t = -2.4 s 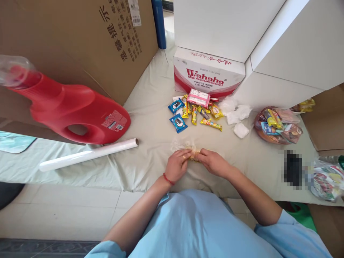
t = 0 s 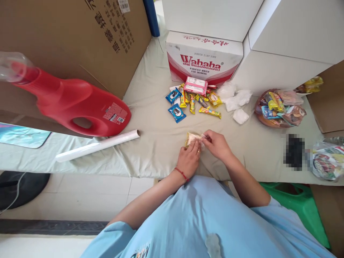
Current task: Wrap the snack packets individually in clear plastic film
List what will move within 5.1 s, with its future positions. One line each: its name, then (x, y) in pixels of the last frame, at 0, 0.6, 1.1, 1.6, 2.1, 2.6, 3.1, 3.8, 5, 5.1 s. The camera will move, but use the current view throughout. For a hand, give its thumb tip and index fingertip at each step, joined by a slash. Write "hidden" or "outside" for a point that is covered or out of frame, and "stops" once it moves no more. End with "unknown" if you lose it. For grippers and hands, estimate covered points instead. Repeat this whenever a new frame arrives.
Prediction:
yellow cake snack packet: (195, 140) (190, 139) (193, 154) (279, 109) (278, 111) (275, 110) (277, 109) (283, 116) stops
clear plastic film sheet: (196, 140) (190, 139) (194, 153) (280, 109) (278, 110) (275, 110) (277, 109) (283, 116) stops
clear plastic film sheet: (240, 116) (240, 116) (240, 116) (240, 116) (240, 116) (240, 116) (240, 116) (240, 116) (229, 129) (225, 137)
left hand: (195, 153)/(201, 144) (180, 163)/(184, 162) (195, 154)/(194, 151) (186, 153)/(184, 150) (181, 156)/(181, 153) (183, 157)/(182, 153) (183, 158)/(183, 154) (183, 158)/(183, 154) (195, 158)/(196, 159) (199, 158)/(199, 155)
right hand: (201, 139)/(203, 140) (188, 145)/(191, 139) (200, 151)/(195, 147) (279, 116)/(279, 107) (286, 111)/(279, 106) (281, 109)/(284, 105) (268, 113)/(275, 107) (252, 116)/(249, 115) (234, 124)/(234, 126) (233, 132)/(233, 133)

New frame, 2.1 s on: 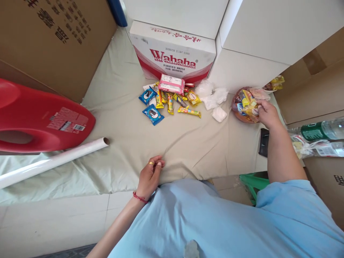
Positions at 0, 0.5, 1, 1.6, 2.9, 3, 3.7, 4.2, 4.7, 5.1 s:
clear plastic film sheet: (219, 115) (219, 115) (219, 115) (219, 115) (209, 128) (205, 137) (188, 151) (216, 142) (185, 151) (172, 158)
small folded plastic film: hidden hidden hidden hidden hidden hidden (175, 158) (194, 126) (188, 124) (184, 135)
left hand: (161, 161)/(162, 158) (163, 162)/(163, 158) (163, 163)/(163, 159) (163, 164)/(164, 159) (176, 162)/(178, 162) (180, 161)/(180, 158) (179, 153)/(173, 152) (208, 131)/(198, 110) (183, 146)/(184, 152) (169, 153)/(169, 156)
right hand: (258, 108)/(253, 103) (255, 105)/(256, 102) (244, 110)/(249, 104) (230, 114)/(227, 113) (213, 124)/(213, 125) (212, 132)/(213, 133) (203, 144)/(204, 144) (230, 143)/(231, 145) (203, 133)/(202, 136) (190, 131)/(192, 129)

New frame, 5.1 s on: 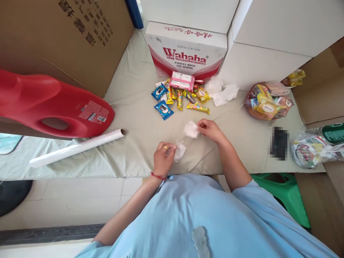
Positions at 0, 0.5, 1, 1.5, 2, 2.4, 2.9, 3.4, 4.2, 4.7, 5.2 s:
clear plastic film sheet: (180, 150) (182, 148) (181, 151) (180, 146) (180, 148) (190, 146) (183, 150) (183, 150) (179, 144) (179, 146) (187, 141)
small folded plastic film: (191, 130) (213, 109) stops
left hand: (176, 146)/(177, 149) (180, 144)/(180, 148) (177, 144)/(177, 153) (157, 134)/(162, 140) (166, 138)/(170, 143) (176, 148)/(175, 145) (165, 137)/(160, 138) (175, 141)/(175, 145) (170, 138)/(170, 143) (158, 132)/(159, 139) (165, 131)/(164, 136)
right hand: (197, 126)/(200, 125) (192, 147)/(190, 140) (185, 146)/(182, 139) (199, 145)/(198, 145) (190, 143)/(191, 141) (202, 134)/(204, 136) (199, 146)/(201, 145) (194, 146)/(196, 145) (181, 151)/(184, 152) (197, 144)/(199, 145) (212, 133)/(212, 134)

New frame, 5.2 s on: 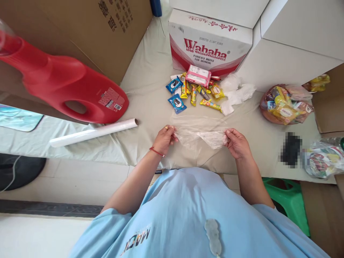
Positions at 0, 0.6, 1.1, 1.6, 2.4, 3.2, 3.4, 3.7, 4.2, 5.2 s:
clear plastic film sheet: (199, 137) (203, 138) (201, 141) (200, 146) (199, 140) stops
pink and white snack packet: (198, 76) (198, 76) (198, 76) (198, 76) (198, 76) (198, 76) (198, 76) (198, 76) (198, 76) (197, 113)
left hand: (178, 125)/(176, 130) (182, 123)/(178, 127) (179, 131)/(175, 132) (178, 132)/(171, 124) (180, 132)/(178, 129) (186, 135)/(190, 131) (184, 140)/(185, 127) (185, 144)/(184, 128) (184, 144)/(182, 128) (189, 148)/(185, 133)
right hand: (225, 131)/(225, 133) (220, 137)/(220, 138) (230, 130)/(230, 133) (223, 133)/(228, 126) (215, 134)/(210, 129) (194, 162)/(185, 155) (203, 169)/(196, 163) (214, 150)/(207, 144) (212, 104)/(214, 93) (199, 123)/(199, 112)

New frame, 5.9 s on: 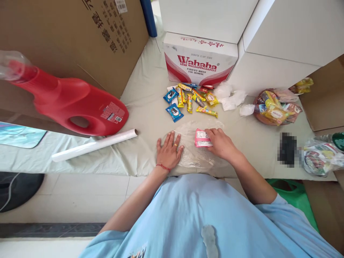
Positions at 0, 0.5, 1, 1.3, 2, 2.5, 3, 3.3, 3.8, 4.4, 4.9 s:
clear plastic film sheet: (198, 145) (198, 145) (198, 145) (198, 145) (198, 145) (196, 144) (197, 139) (197, 138) (197, 135) stops
pink and white snack packet: (204, 138) (196, 141) (198, 139) (197, 139) (197, 140) (198, 140) stops
left hand: (182, 147)/(181, 135) (181, 143)/(180, 133) (184, 144)/(180, 132) (183, 144)/(180, 132) (178, 143)/(175, 131) (175, 166)/(179, 162) (176, 129)/(176, 136) (178, 138)/(175, 135) (166, 131)/(165, 127) (201, 142)/(204, 136) (200, 141)/(202, 135)
right hand: (207, 146)/(204, 132) (199, 147)/(195, 134) (200, 146)/(197, 132) (199, 147)/(198, 133) (198, 148)/(193, 132) (217, 167)/(214, 162) (215, 137)/(214, 140) (216, 136)/(216, 140) (220, 134)/(218, 132) (225, 150)/(220, 142) (212, 126)/(209, 122)

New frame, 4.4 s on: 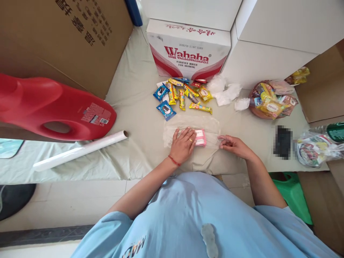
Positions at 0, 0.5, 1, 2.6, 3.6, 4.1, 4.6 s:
clear plastic film sheet: (192, 135) (192, 134) (192, 134) hidden (197, 140) (191, 140) (197, 140)
left hand: (195, 141)/(198, 134) (194, 139)/(196, 133) (194, 139)/(194, 132) (162, 115)/(159, 115) (185, 135)/(183, 135) (170, 139)/(164, 138) (188, 137)/(188, 137)
right hand: (220, 147)/(215, 139) (206, 123)/(203, 118) (192, 123)/(191, 122) unknown

